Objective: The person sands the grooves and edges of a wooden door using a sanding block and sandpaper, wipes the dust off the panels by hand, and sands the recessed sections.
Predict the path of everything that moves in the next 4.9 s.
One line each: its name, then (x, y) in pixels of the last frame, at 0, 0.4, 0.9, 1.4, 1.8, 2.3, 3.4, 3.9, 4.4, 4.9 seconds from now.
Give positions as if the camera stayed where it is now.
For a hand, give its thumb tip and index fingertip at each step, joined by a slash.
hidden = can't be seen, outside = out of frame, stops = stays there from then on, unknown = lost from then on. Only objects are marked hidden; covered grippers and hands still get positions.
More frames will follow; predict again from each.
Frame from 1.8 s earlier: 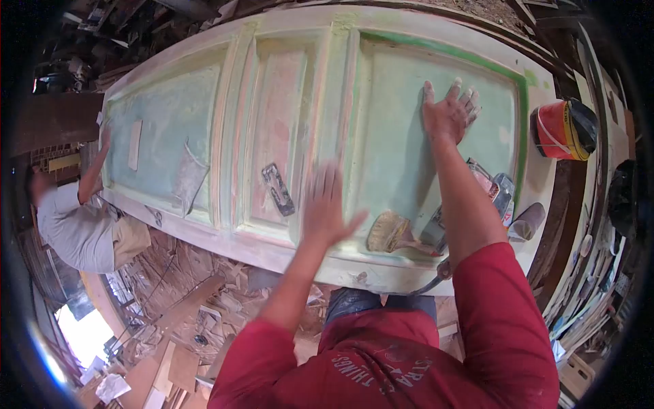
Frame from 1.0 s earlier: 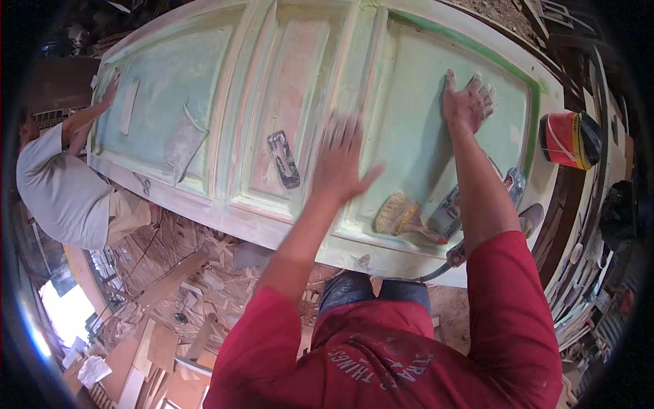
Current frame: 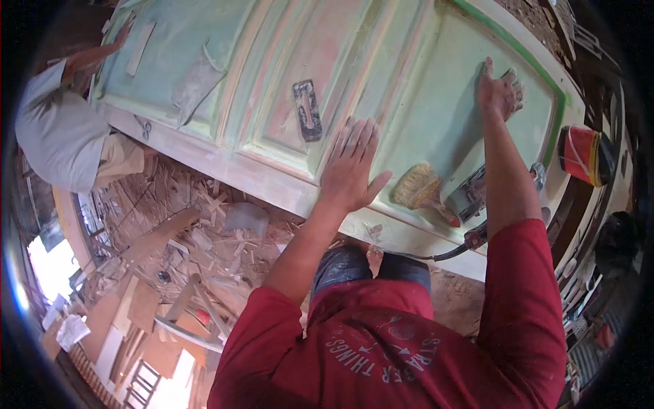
wooden sanding block: (353, 131) (327, 199) (315, 212) (329, 212) (325, 205) (336, 178) (331, 195) (329, 197) (337, 175) (338, 173)
maroon folded sandpaper: (349, 127) (323, 196) (314, 207) (328, 206) (326, 200) (337, 174) (332, 190) (329, 192) (338, 171) (339, 169)
left hand: (386, 179)/(372, 131) (358, 223)/(344, 187) (316, 220)/(303, 185) (258, 128)/(253, 103) (293, 119)/(292, 82) (288, 104)/(296, 71) (295, 96)/(307, 67) stops
right hand: (488, 60)/(516, 71) (488, 59)/(514, 70) (384, 149)/(407, 131) (319, 212)/(348, 208) (324, 203)/(345, 201) (332, 176)/(355, 177) (326, 183)/(349, 184) (324, 197)/(345, 198) (332, 169)/(354, 171) (333, 172)/(354, 172)

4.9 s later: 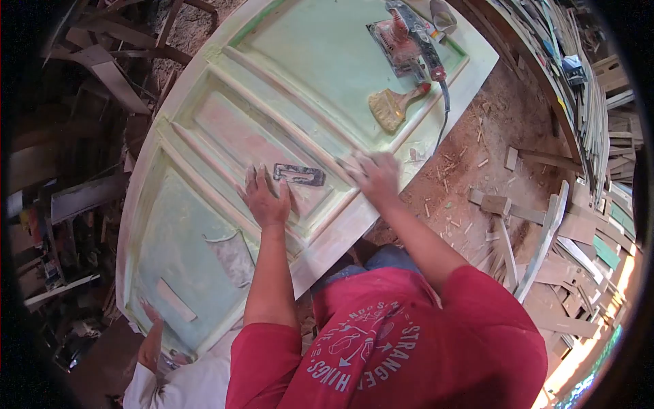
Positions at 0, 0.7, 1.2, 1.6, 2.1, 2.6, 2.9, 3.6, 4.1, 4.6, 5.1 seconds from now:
wooden sanding block: (354, 168) (347, 162) (369, 181) (380, 194) (402, 176) (369, 218) (376, 203) (398, 182) (363, 233) (372, 209) (406, 173)
maroon folded sandpaper: (350, 166) (344, 160) (366, 180) (377, 192) (399, 174) (366, 217) (374, 201) (395, 180) (360, 231) (369, 207) (402, 172)
right hand: (352, 171)/(357, 155) (346, 166)/(351, 151) (365, 186)/(373, 169) (383, 195)/(390, 180) (396, 181)/(409, 169) (362, 225)/(372, 215) (372, 208)/(384, 196) (392, 187)/(403, 173) (365, 233)/(361, 221) (372, 222)/(372, 212) (399, 184)/(405, 167)

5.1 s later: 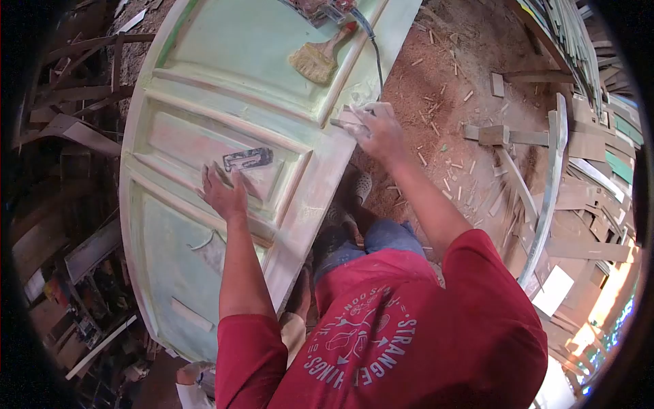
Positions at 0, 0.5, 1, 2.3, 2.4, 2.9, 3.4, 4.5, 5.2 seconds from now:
wooden sanding block: (352, 121) (334, 160) (350, 125) (417, 161) (378, 156) (344, 146) (360, 98) (357, 104) (349, 123)
maroon folded sandpaper: (346, 121) (330, 160) (346, 125) (414, 161) (374, 156) (340, 146) (355, 97) (354, 102) (345, 121)
small dusty sandpaper scrap: hidden hidden hidden (251, 105) (232, 111) (239, 114) stops
left hand: (235, 171)/(213, 163) (234, 169)/(213, 162) (236, 172)/(214, 165) (265, 97)/(252, 109) (247, 104)/(220, 111) (252, 129)/(220, 124) stops
right hand: (349, 135)/(347, 114) (334, 166)/(335, 148) (350, 134)/(352, 111) (413, 168)/(421, 150) (375, 170)/(379, 149) (352, 143)/(355, 125) (355, 104)/(367, 88) (353, 111)/(366, 100) (340, 140)/(354, 126)

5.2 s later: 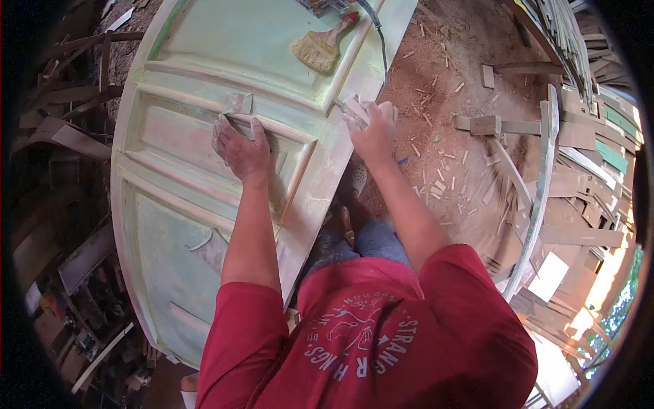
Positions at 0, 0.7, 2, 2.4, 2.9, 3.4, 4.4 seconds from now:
wooden sanding block: (354, 111) (342, 132) (339, 141) (355, 118) (320, 92) (285, 69) (285, 69)
maroon folded sandpaper: (349, 109) (339, 131) (333, 142) (339, 121) (299, 113) (269, 130) (235, 136)
small dusty sandpaper scrap: (239, 103) (239, 103) (239, 103) (239, 103) (239, 103) (239, 103) (193, 36)
black slotted metal plate: hidden hidden hidden (238, 153) (244, 152) (244, 152) (213, 153)
left hand: (255, 120)/(220, 116) (255, 119)/(220, 116) (253, 120)/(221, 117) (259, 136)/(245, 129) (279, 126)/(273, 131) (261, 135)/(258, 130) (271, 118)/(224, 133)
right hand: (346, 129)/(359, 115) (337, 140)/(349, 120) (334, 148)/(343, 131) (337, 116)/(338, 109) (297, 92)/(303, 96) (268, 110)/(272, 112) (190, 35)/(189, 28)

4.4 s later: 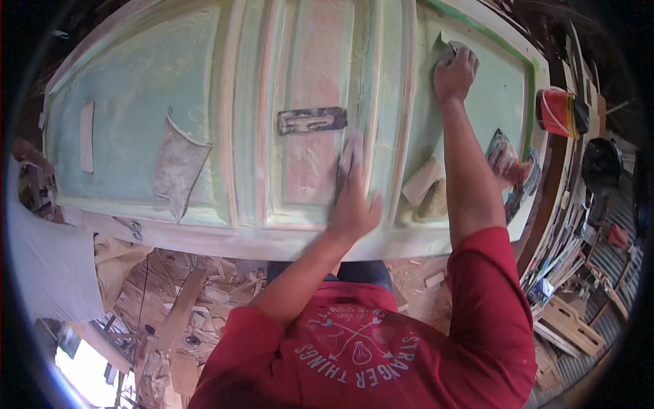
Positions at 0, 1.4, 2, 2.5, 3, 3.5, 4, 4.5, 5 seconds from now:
maroon folded sandpaper: (348, 156) (365, 76) (368, 5) (364, 38) (362, 37) outside (367, 11) (368, 32) (370, 24)
black slotted metal plate: (313, 121) (297, 136) stops
left hand: (378, 192)/(353, 145) (408, 115)/(377, 54) (409, 36)/outside (411, 73)/(375, 15) (410, 78)/(368, 19) (412, 27)/outside (410, 56)/outside (410, 79)/(383, 8) (412, 71)/(384, 4)
right hand: (448, 50)/(456, 47) (443, 44)/(451, 37) stops

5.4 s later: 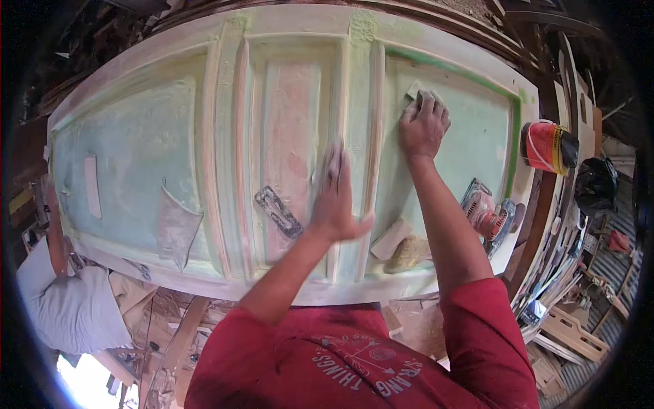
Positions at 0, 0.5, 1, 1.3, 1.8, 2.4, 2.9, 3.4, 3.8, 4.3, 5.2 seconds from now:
maroon folded sandpaper: (330, 164) (329, 147) (342, 80) (332, 220) (322, 227) (325, 173) (331, 236) (321, 249) (319, 218) (317, 184) (320, 168)
left hand: (370, 210)/(340, 149) (373, 190)/(347, 130) (375, 124)/(359, 66) (365, 261)/(351, 206) (364, 263)/(334, 210) (372, 247)/(392, 233) (412, 281)/(424, 249) (353, 265)/(329, 232) (359, 249)/(329, 194) (364, 227)/(327, 163) (369, 198)/(334, 130)
right hand: (412, 104)/(422, 92) (413, 102)/(424, 90) (414, 103)/(425, 91) (416, 101)/(426, 89) (413, 107)/(421, 96) (413, 105)/(423, 92) (447, 168)/(458, 153) (426, 173)/(436, 162) (396, 137)/(422, 123) stops

